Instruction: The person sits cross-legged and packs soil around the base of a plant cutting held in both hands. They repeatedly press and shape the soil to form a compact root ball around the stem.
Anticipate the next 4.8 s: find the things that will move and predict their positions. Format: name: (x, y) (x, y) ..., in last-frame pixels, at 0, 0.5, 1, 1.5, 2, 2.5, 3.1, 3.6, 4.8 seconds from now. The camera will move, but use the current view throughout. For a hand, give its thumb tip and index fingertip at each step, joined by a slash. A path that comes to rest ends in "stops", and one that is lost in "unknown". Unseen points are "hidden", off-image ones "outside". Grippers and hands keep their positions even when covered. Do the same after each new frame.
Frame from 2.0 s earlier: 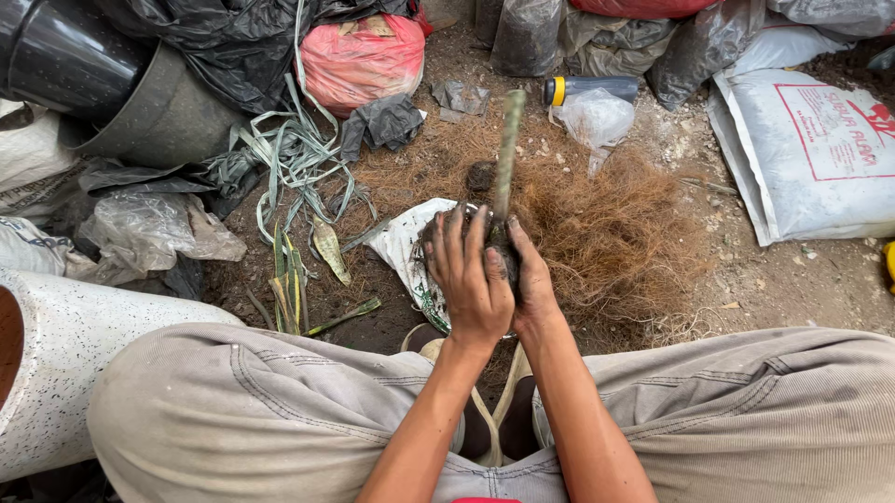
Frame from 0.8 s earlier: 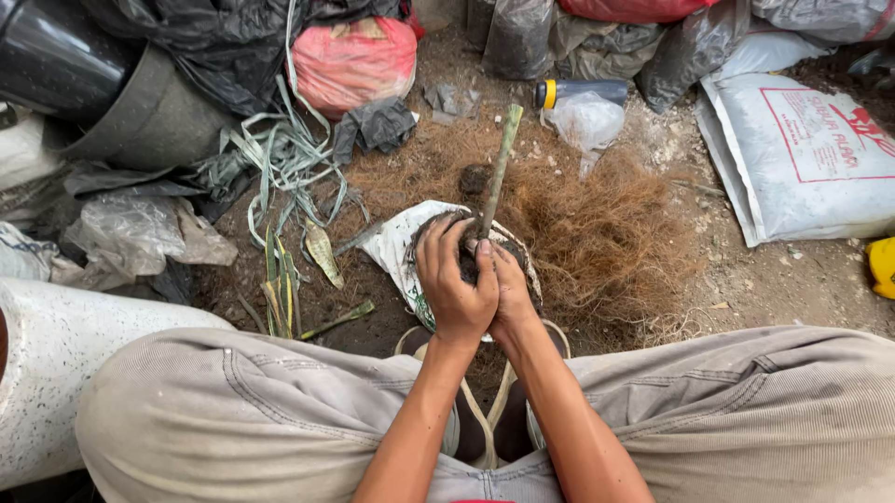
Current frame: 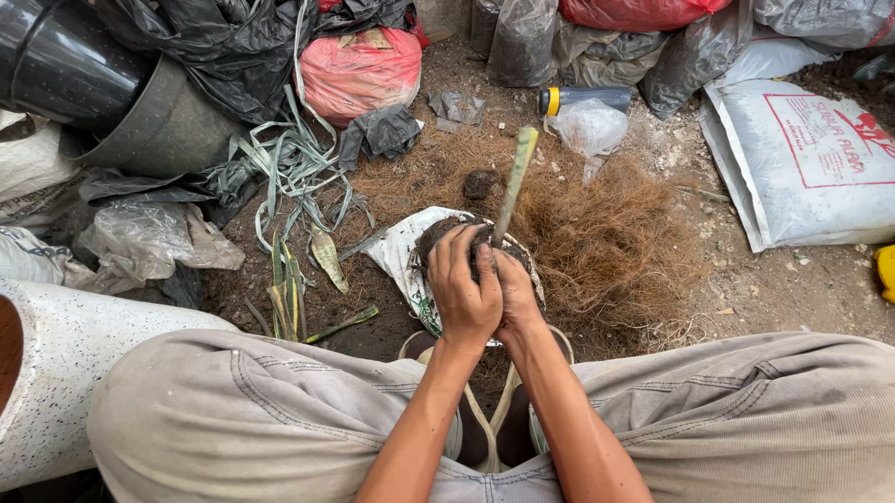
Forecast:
plant cutting with soil root ball: (487, 260) (488, 272) (477, 265) (484, 263) (500, 270) (470, 265) (469, 266) (484, 275) (460, 262)
left hand: (484, 247)/(474, 229) (444, 239)/(455, 235) (434, 232)/(463, 227) (484, 250)/(474, 227) (454, 243)/(464, 232) (425, 227)/(441, 237) (455, 254)/(454, 241) (435, 240)/(448, 231) (404, 235)/(445, 229)
right hand: (489, 247)/(479, 253) (496, 239)/(480, 247) (497, 245)/(473, 250) (491, 243)/(477, 246) (531, 235)/(489, 237) (489, 248)/(467, 251) (469, 252)/(462, 258) (495, 240)/(476, 245) (484, 249)/(470, 242)

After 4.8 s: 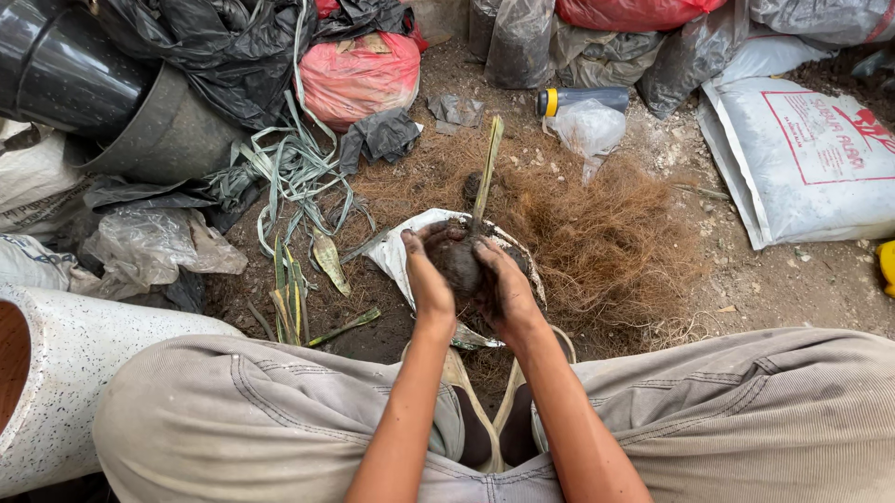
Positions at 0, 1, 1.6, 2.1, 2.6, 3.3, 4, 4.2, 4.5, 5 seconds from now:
plant cutting with soil root ball: (460, 263) (492, 266) (485, 269) (471, 278) (487, 271) (489, 265) (478, 266) (475, 271) (459, 261) (416, 266)
left hand: (404, 237)/(445, 231) (440, 239)/(458, 237) (458, 264)/(444, 230) (426, 268)/(422, 238) (437, 260)/(443, 234) (460, 258)/(455, 225) (429, 247)/(428, 228) (444, 253)/(443, 230) (404, 237)/(423, 245) (388, 242)/(398, 249)
right hand: (484, 250)/(469, 243) (523, 231)/(485, 236) (505, 240)/(471, 234) (480, 250)/(460, 251) (513, 236)/(478, 243) (510, 232)/(484, 240) (491, 241)/(474, 243) (474, 254)/(467, 254) (476, 236)/(458, 240) (471, 241)/(473, 235)

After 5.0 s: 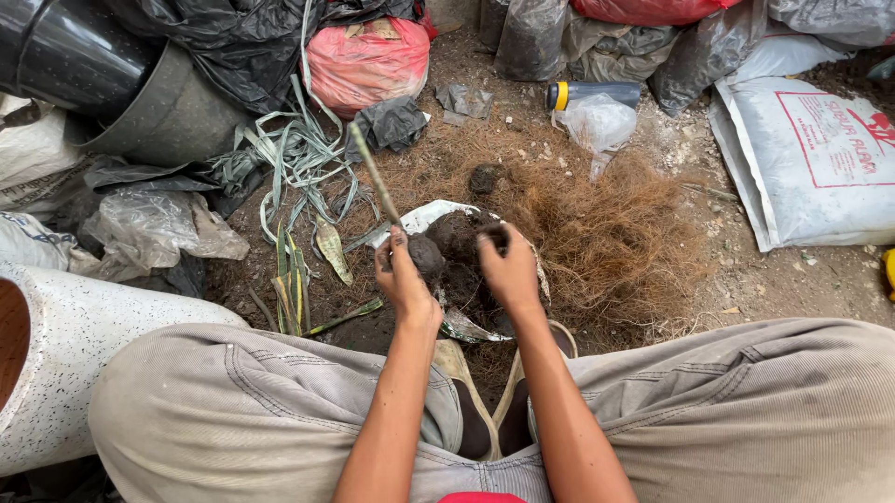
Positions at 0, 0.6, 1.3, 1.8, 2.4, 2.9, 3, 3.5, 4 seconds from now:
plant cutting with soil root ball: (422, 257) (420, 259) (429, 254) (442, 254) (469, 238) (486, 240) (489, 245) (501, 253) (501, 246)
left hand: (395, 231)/(405, 239) (395, 235)/(401, 242) (400, 236)/(406, 234) (421, 231)/(410, 221) (481, 238)/(469, 222) (494, 243)/(486, 224) (497, 243)/(490, 222) (499, 240)/(504, 222) (492, 235)/(493, 221)
right hand: (479, 234)/(481, 227) (461, 296)/(467, 265) (468, 243)/(475, 232) (462, 275)/(474, 249) (483, 265)/(497, 235) (517, 246)/(502, 229) (518, 246)/(503, 231) (528, 239)/(515, 232) (518, 242)/(509, 230)

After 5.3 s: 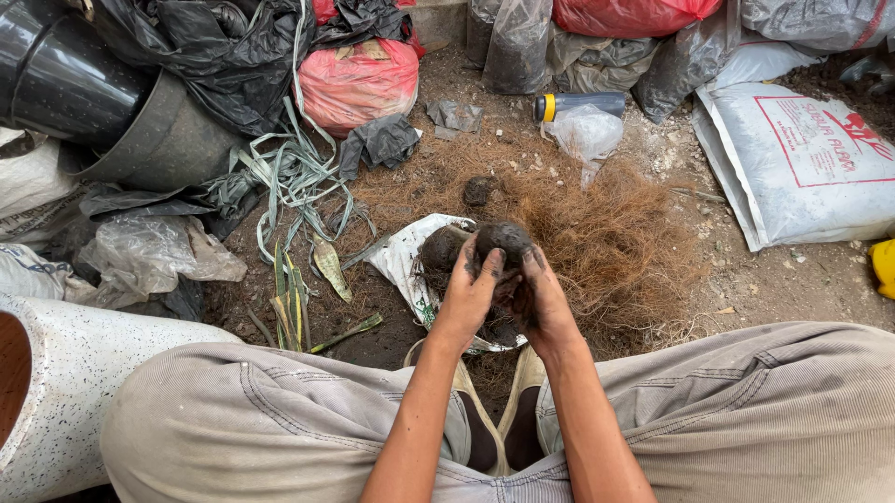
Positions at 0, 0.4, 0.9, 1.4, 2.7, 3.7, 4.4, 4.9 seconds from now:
plant cutting with soil root ball: (502, 247) (490, 251) (482, 253) (485, 255) (499, 267) (514, 280) (512, 273) (443, 266)
left hand: (498, 250)/(495, 230) (479, 243)/(482, 237) (453, 242)/(460, 237) (457, 246)/(454, 239) (521, 276)/(517, 254) (513, 266)/(515, 260) (500, 256)/(490, 241) (416, 249)/(431, 255)
right hand: (528, 255)/(510, 237) (489, 274)/(495, 245) (500, 269)/(496, 246) (515, 256)/(503, 249) (526, 261)/(501, 259) (530, 260)/(511, 258) (527, 253)/(507, 255) (507, 261)/(507, 252)

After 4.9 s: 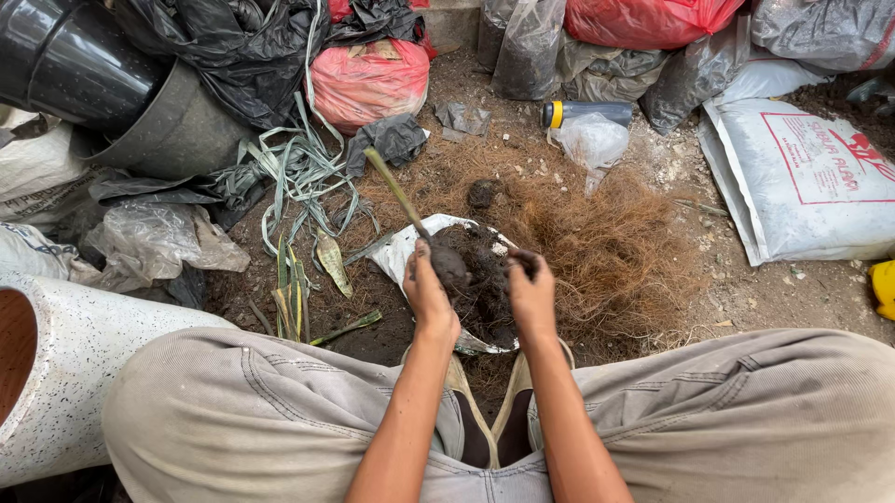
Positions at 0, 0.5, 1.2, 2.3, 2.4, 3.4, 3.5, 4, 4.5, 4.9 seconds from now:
plant cutting with soil root ball: (445, 264) (426, 271) (423, 275) (434, 274) stops
left hand: (419, 246)/(433, 253) (396, 254)/(410, 251) (399, 257)/(409, 257) stops
right hand: (509, 263)/(509, 253) (481, 298)/(500, 279) (467, 277)/(505, 249) (467, 270)/(484, 244) (468, 271)/(483, 241) (463, 276)/(484, 246) (462, 276)/(484, 247) (463, 275)/(473, 247) (478, 264)/(501, 253) (461, 263)/(483, 245)

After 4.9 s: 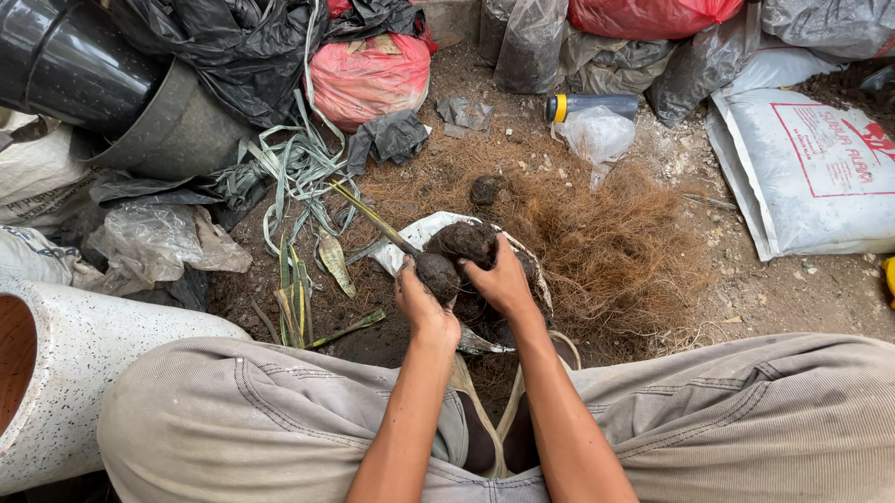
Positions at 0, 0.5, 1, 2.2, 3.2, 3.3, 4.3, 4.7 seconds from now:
lump of dark wet soil: (466, 243) (466, 246) (460, 247) (468, 247) (479, 256) (479, 254) (474, 253) (462, 248)
right hand: (463, 262)/(485, 244) (459, 264)/(502, 237) (450, 277)/(478, 243) (478, 264)/(504, 262) (501, 276)/(500, 288) (507, 265)/(498, 281) (488, 281)/(516, 269) (453, 273)/(481, 254)

